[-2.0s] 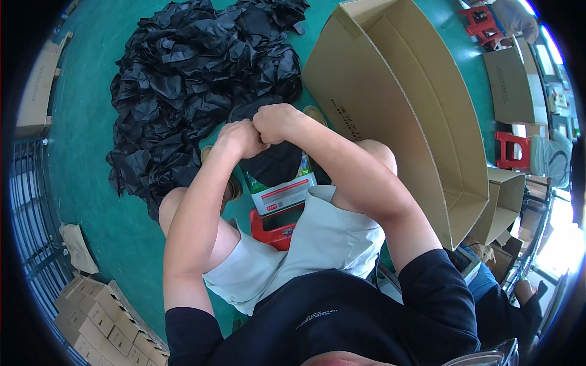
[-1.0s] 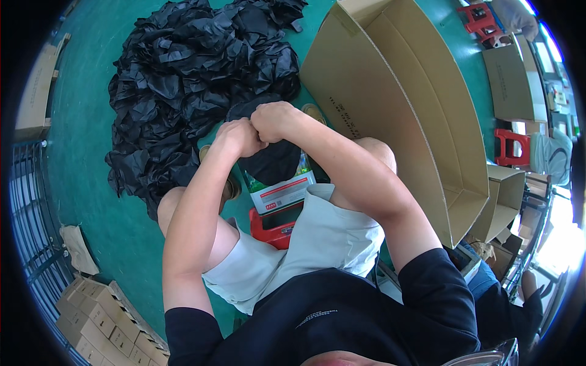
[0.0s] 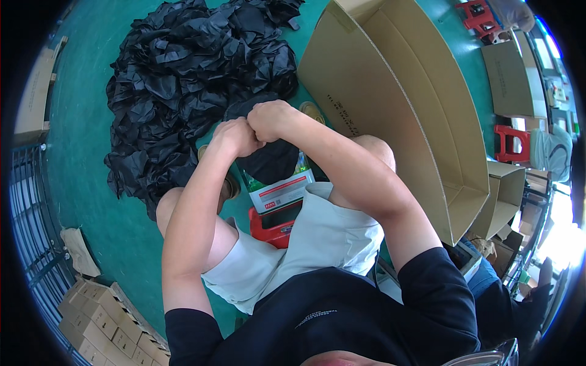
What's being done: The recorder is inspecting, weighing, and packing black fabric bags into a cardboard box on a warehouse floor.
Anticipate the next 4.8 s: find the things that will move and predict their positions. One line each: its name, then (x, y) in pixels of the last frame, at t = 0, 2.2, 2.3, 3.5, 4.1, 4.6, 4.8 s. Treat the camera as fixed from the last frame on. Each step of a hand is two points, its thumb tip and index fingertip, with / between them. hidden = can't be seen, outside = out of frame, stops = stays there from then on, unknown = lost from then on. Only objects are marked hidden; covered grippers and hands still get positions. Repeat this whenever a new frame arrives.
black fabric bag: hidden hidden hidden hidden (256, 89) (257, 43) (250, 22)
right hand: (265, 140)/(260, 128) (264, 140)/(260, 128) (264, 140)/(260, 128) (270, 128)/(275, 124) (267, 85)/(267, 82) (265, 18)/(267, 13) outside

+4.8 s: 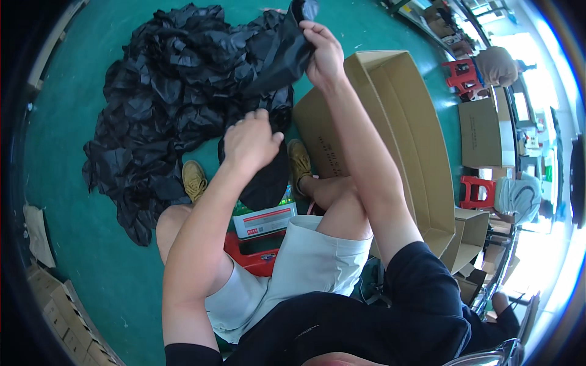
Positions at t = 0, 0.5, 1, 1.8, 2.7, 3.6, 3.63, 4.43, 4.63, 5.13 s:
black fabric bag: (285, 53) (279, 135) (254, 117) (272, 120) (274, 131) (259, 118) (259, 118) (271, 115) (267, 118) (255, 116)
left hand: (275, 135)/(261, 118) (254, 93)/(266, 109) (238, 97)/(247, 96) (239, 115)/(241, 91) (254, 97)/(258, 101) (213, 83)/(225, 83) (212, 83)/(224, 83) (209, 76)/(226, 79) (206, 75)/(225, 79) (199, 75)/(219, 76)
right hand: (306, 30)/(304, 24) (284, 144)/(270, 144) (264, 117)/(279, 80) (294, 98)/(284, 96) (299, 89)/(287, 85) (299, 90)/(295, 82) (299, 90)/(295, 83) (325, 72)/(304, 74) (317, 78)/(306, 81) (302, 92)/(296, 91)

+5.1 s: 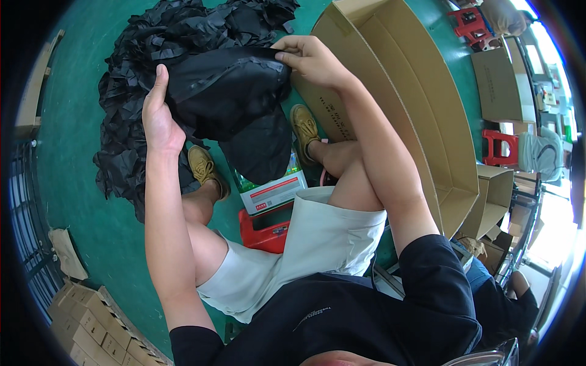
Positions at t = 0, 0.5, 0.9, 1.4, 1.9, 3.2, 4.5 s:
black fabric bag: (229, 91) (233, 85) (235, 79) (224, 94) (235, 77) (250, 98) (246, 75)
left hand: (159, 68)/(182, 63) (166, 65)/(193, 61) (141, 76)/(165, 61) (143, 77)/(163, 66) (149, 73)/(171, 61) (180, 86)/(203, 76) (146, 76)/(167, 63)
right hand: (276, 55)/(271, 55) (284, 36)/(276, 39) (290, 37)/(272, 43) (277, 90)/(251, 81) (290, 33)/(273, 35) (282, 62)/(270, 63) (293, 41)/(281, 46)

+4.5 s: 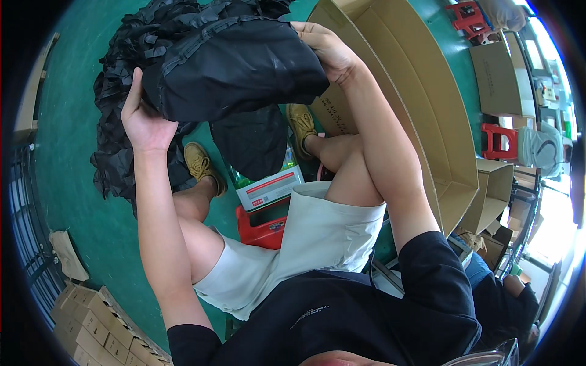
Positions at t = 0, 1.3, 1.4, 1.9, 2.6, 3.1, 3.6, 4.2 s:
black fabric bag: (236, 70) (232, 74) (233, 74) (229, 79) (253, 118) (250, 122) (243, 130) (245, 127)
right hand: (285, 34)/(272, 39) (288, 32)/(285, 35) (288, 32)/(284, 35) (282, 40)/(276, 41) (271, 87)/(272, 88) (265, 87)/(268, 87) (278, 102)/(280, 108) (277, 130)/(282, 125)

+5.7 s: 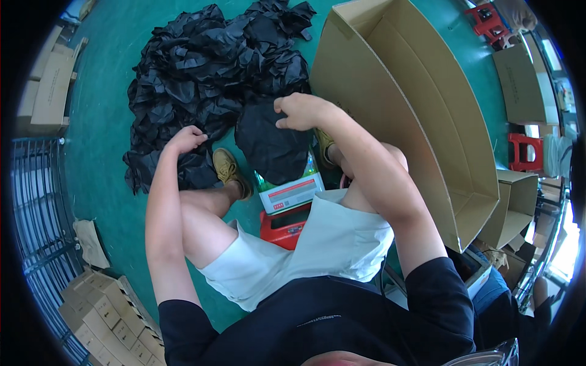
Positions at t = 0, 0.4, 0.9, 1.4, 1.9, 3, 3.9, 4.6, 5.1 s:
black fabric bag: hidden hidden (242, 81) (208, 61) (218, 105) (253, 77) (242, 82) (227, 82) (231, 101)
left hand: (211, 135)/(207, 133) (231, 96)/(229, 92) (230, 83)/(232, 83) (181, 44)/(183, 43) (187, 90)/(185, 91) (214, 67)/(220, 62) (202, 69)/(213, 71) (173, 75)/(192, 60) (184, 73)/(196, 88)
right hand: (285, 125)/(287, 112) (290, 134)/(293, 122) (288, 140)/(289, 127) (283, 124)/(281, 115) (256, 73)/(258, 65) (253, 68)/(252, 55) (252, 94)/(247, 83) (268, 52)/(252, 55) (264, 65)/(258, 76)

